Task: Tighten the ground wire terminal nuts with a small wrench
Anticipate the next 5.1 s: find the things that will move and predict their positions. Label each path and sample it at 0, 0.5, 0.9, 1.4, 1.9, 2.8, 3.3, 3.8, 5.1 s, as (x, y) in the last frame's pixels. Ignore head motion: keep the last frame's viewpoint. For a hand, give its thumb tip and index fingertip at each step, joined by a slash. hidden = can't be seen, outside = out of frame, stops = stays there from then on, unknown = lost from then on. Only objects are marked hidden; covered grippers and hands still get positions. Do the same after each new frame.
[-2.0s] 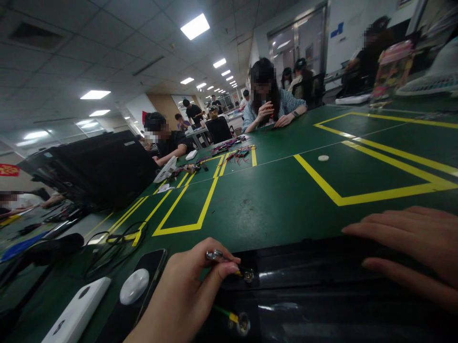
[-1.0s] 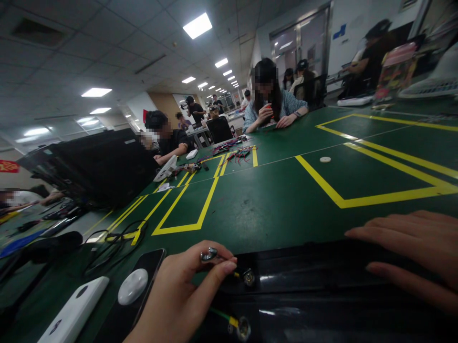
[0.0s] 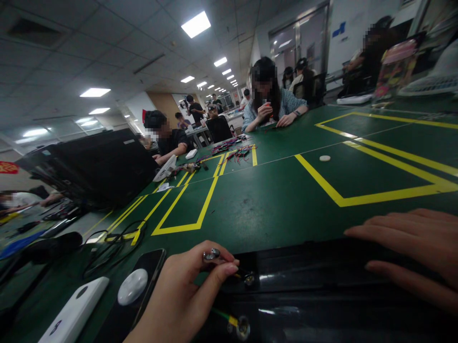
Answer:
small silver wrench: (220, 260) (223, 256) (223, 256) (223, 260) (226, 256) (215, 247) (219, 265) stops
left hand: (227, 261)/(234, 268) (229, 257)/(234, 267) (229, 257)/(233, 266) (229, 262)/(233, 270) (231, 258)/(236, 268) (212, 242)/(214, 240) (225, 266)/(227, 263) (228, 265)/(236, 265) (227, 262)/(239, 268)
right hand: (344, 259)/(327, 218) (350, 270)/(332, 222) (375, 290)/(347, 231) (374, 288)/(349, 227) (379, 300)/(346, 234) (371, 295)/(342, 232) unknown

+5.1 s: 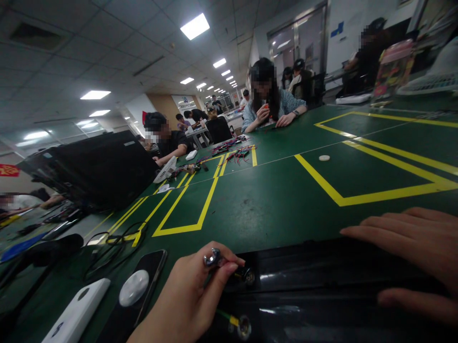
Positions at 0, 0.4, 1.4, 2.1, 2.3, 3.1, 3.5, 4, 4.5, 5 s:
small silver wrench: (221, 264) (229, 256) (217, 265) (220, 265) (220, 264) (222, 264) (224, 266) (225, 253) (225, 253) (225, 248)
left hand: (227, 262)/(240, 268) (232, 260)/(245, 265) (220, 265)/(231, 265) (224, 263)/(236, 270) (226, 263)/(236, 268) (228, 264)/(239, 270) (232, 268)/(238, 271) (232, 258)/(236, 253) (239, 254)/(238, 259) (234, 236)/(235, 243)

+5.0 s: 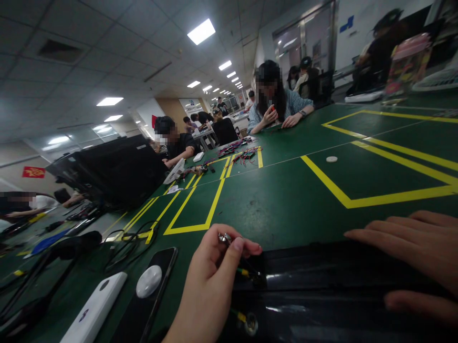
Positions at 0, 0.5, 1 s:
small silver wrench: (233, 247) (239, 260) (238, 262)
left hand: (241, 235)/(242, 243) (228, 224)/(235, 244) (234, 231)/(240, 251)

